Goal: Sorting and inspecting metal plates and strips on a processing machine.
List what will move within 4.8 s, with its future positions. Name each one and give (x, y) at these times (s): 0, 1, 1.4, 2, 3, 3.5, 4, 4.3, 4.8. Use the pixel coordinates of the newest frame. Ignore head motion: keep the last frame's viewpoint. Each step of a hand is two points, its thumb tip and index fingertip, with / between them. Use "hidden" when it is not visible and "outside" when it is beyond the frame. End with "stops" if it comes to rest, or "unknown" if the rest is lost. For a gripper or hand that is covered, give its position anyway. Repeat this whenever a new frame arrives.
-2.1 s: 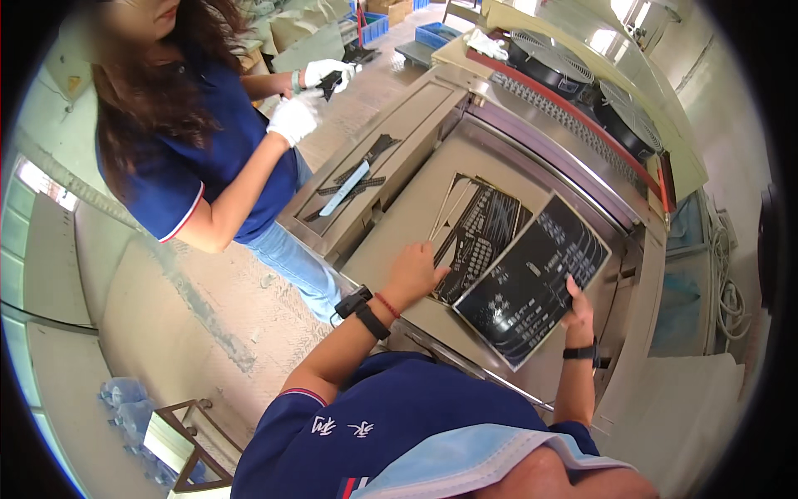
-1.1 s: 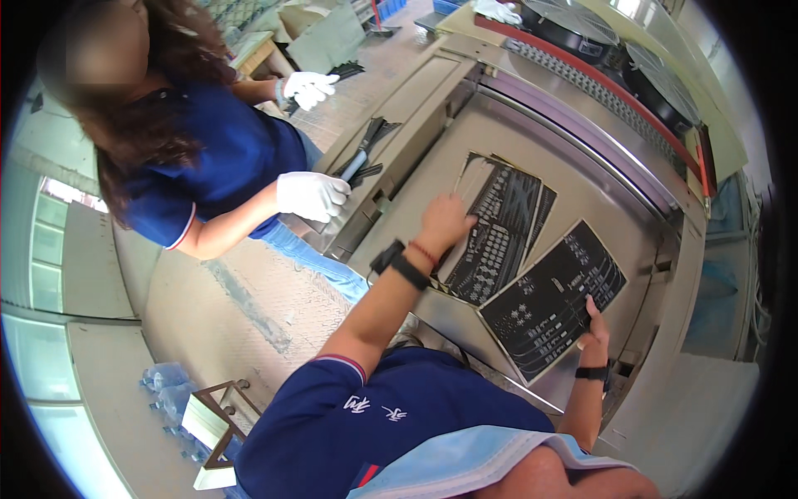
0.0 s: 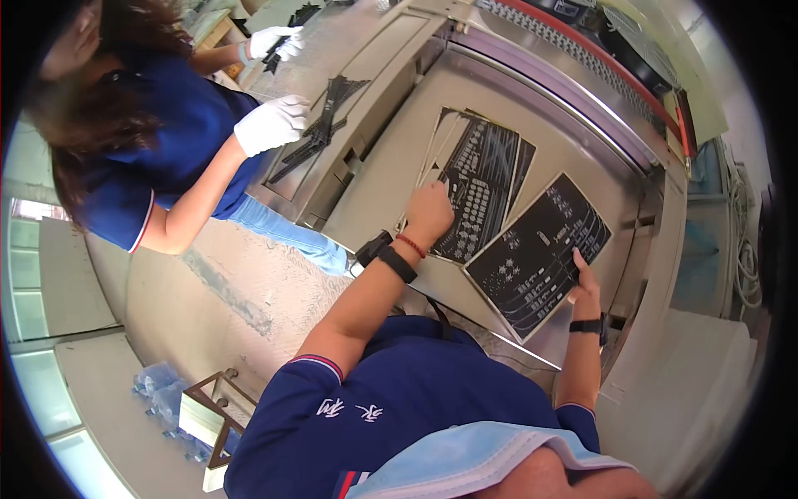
black metal plate stack with curved line pattern: (539, 257) (537, 251) (540, 249) (540, 253) (543, 246) (553, 237) (552, 235) (537, 243) (541, 245)
left hand: (445, 198)/(439, 194) (447, 200)/(445, 199) (451, 201)/(452, 198) (444, 189)/(442, 185) (511, 272)/(506, 262) (512, 275)/(506, 266) (503, 272)/(494, 266) (448, 256)/(438, 256) (442, 258)/(428, 261)
right hand: (574, 249)/(563, 249) (575, 250)/(565, 249) (571, 253)/(563, 250) (575, 246)/(566, 244) (575, 253)/(560, 246) (583, 263)/(569, 257) (577, 263)/(565, 251) (580, 257)/(565, 252) (577, 251)/(563, 247)

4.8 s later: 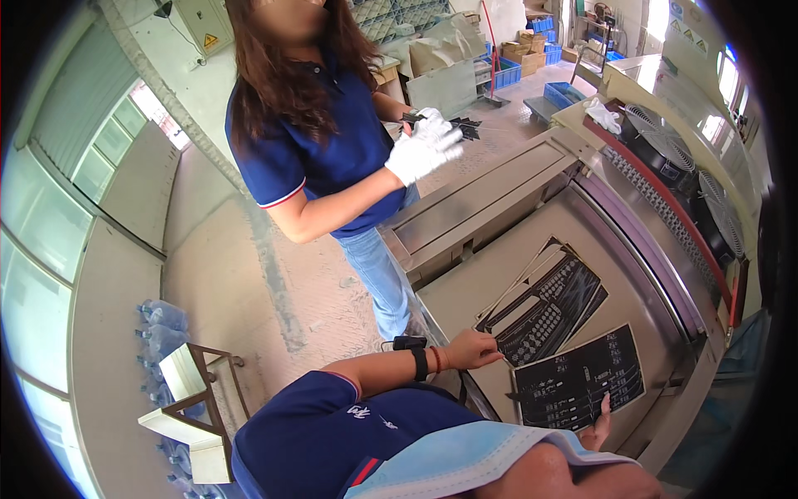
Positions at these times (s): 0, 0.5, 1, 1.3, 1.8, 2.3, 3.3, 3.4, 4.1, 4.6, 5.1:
black metal plate stack with curved line pattern: (580, 380) (580, 381) (579, 384) (574, 370) (577, 384) (581, 385) (578, 385) (579, 386) (576, 384) (577, 385) (557, 399)
black metal plate stack with snowflake pattern: (544, 306) (544, 306) (544, 306) (544, 306) (544, 306) (548, 302) (505, 310) (502, 317) (508, 317) (518, 310) (549, 339)
narrow black metal strip: (512, 397) (512, 397) (512, 397) (512, 397) (512, 397) (512, 397) (512, 397) (512, 397) (512, 397) (512, 397) (533, 364)
left hand: (499, 356)/(487, 354) (500, 356)/(488, 353) (499, 364)/(487, 360) (492, 348)/(479, 348) (503, 330)/(494, 329) (521, 356)/(529, 326) (459, 371)/(479, 359) (455, 370)/(474, 365) (467, 361)/(485, 357) (483, 349)/(502, 345) (511, 403)/(529, 399)
right hand: (607, 394)/(597, 389) (609, 394)/(598, 387) (607, 398)/(597, 393) (611, 386)/(602, 383) (604, 391)/(597, 386) (606, 391)/(602, 383) (608, 391)/(604, 384) (608, 391)/(604, 385) (608, 387)/(598, 393) (607, 385)/(597, 411) (573, 369)/(569, 358)

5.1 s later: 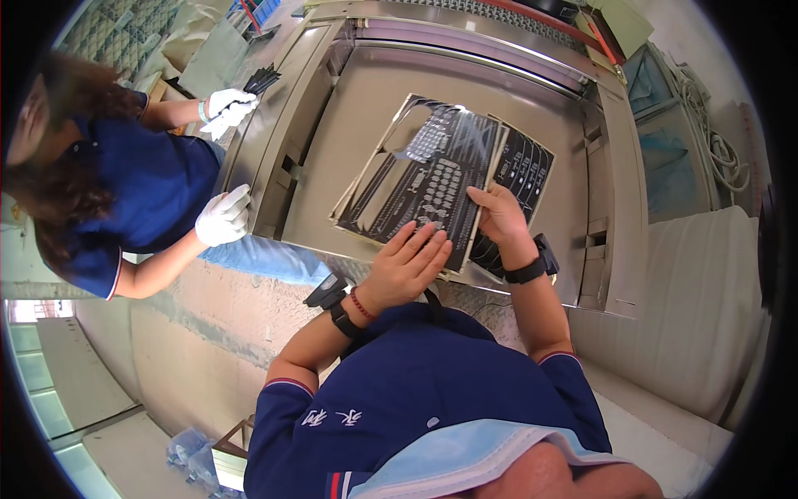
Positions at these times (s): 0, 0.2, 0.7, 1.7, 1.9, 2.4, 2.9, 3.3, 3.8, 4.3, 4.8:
black metal plate stack with snowflake pattern: (424, 178) (466, 179) (496, 192) (506, 193) (505, 193) (505, 193) (504, 192) (497, 190) (494, 190) (492, 192) (481, 143)
narrow black metal strip: (439, 214) (438, 200) (433, 166) hidden hidden (340, 134) (269, 131) stops
left hand: (434, 262)/(447, 244) (454, 277)/(468, 260) (434, 169)/(418, 162) (450, 228)/(435, 219) (447, 229)/(438, 217) (345, 164)/(336, 156) (269, 147)/(253, 143) (482, 173)/(461, 178) (494, 167)/(477, 174) (483, 162)/(474, 167) (464, 163)/(455, 149)
right hand: (472, 187)/(460, 180) (509, 195)/(497, 180) (533, 209)/(534, 218) (552, 208)/(549, 217) (551, 208)/(549, 216) (552, 209)/(549, 216) (552, 205)/(552, 216) (545, 207)/(550, 214) (541, 216)/(539, 227) (538, 214)/(538, 219) (527, 185)/(546, 167)

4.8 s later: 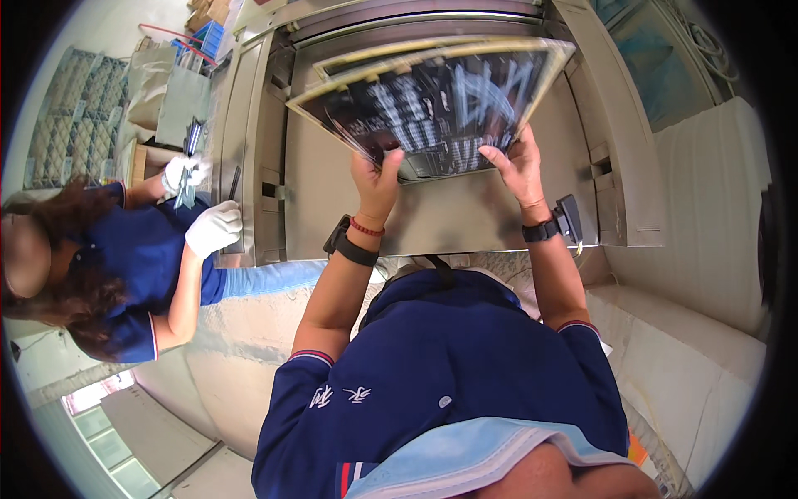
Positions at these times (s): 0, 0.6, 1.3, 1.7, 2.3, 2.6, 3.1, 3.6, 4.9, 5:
black metal plate stack with snowflake pattern: (434, 110) (408, 139) (311, 203) (289, 204) (287, 186) (286, 186) (265, 180) (226, 188) stops
left hand: (401, 149)/(388, 137) (380, 150)/(375, 146) (305, 212)/(310, 208) (289, 220)/(300, 216) (287, 200)/(295, 197) (283, 215)/(295, 202) (258, 277)/(273, 241) (256, 279)/(271, 258) (240, 279)/(248, 274) (239, 279)/(247, 273)
right hand: (481, 145)/(498, 118) (447, 155)/(467, 130) (366, 186)/(360, 168) (341, 195)/(343, 178) (338, 175)/(338, 164) (360, 167)/(358, 161) (338, 163)/(340, 156) (275, 169)/(280, 161) (270, 173)/(276, 175) (275, 171)/(281, 173)

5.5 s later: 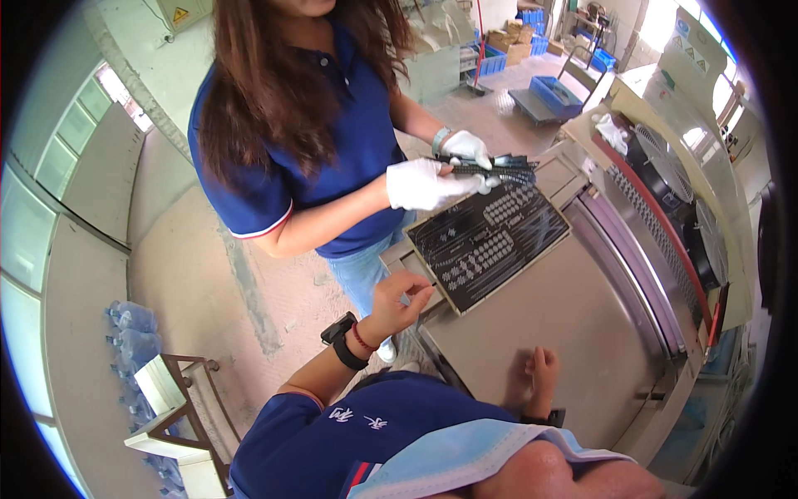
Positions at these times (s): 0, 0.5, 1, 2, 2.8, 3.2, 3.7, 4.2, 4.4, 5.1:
left hand: (429, 289)/(424, 287) (446, 284)/(423, 296) (443, 284)/(424, 298) (446, 283)/(426, 295) (447, 283)/(426, 295) (448, 283)/(425, 295) (450, 282)/(427, 294) (441, 270)/(424, 286) (436, 266)/(424, 283) (436, 266)/(423, 282)
right hand: (538, 347)/(534, 351) (566, 414)/(566, 420) (575, 415)/(572, 425) (575, 414)/(572, 423) (575, 415)/(573, 424) (575, 413)/(573, 422) (573, 410)/(571, 418) (572, 408)/(569, 415) stops

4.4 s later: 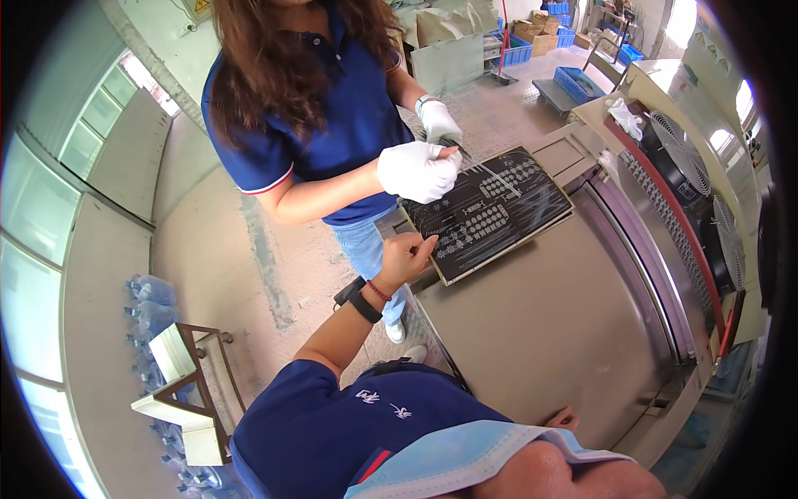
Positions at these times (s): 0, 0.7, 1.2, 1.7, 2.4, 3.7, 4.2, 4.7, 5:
left hand: (432, 237)/(420, 254) (432, 237)/(419, 253) (432, 236)/(419, 253) (426, 235)/(413, 253) (428, 233)/(416, 250) (426, 233)/(414, 251) (183, 277)/(222, 286) (449, 288)/(432, 292) (456, 291)/(434, 297)

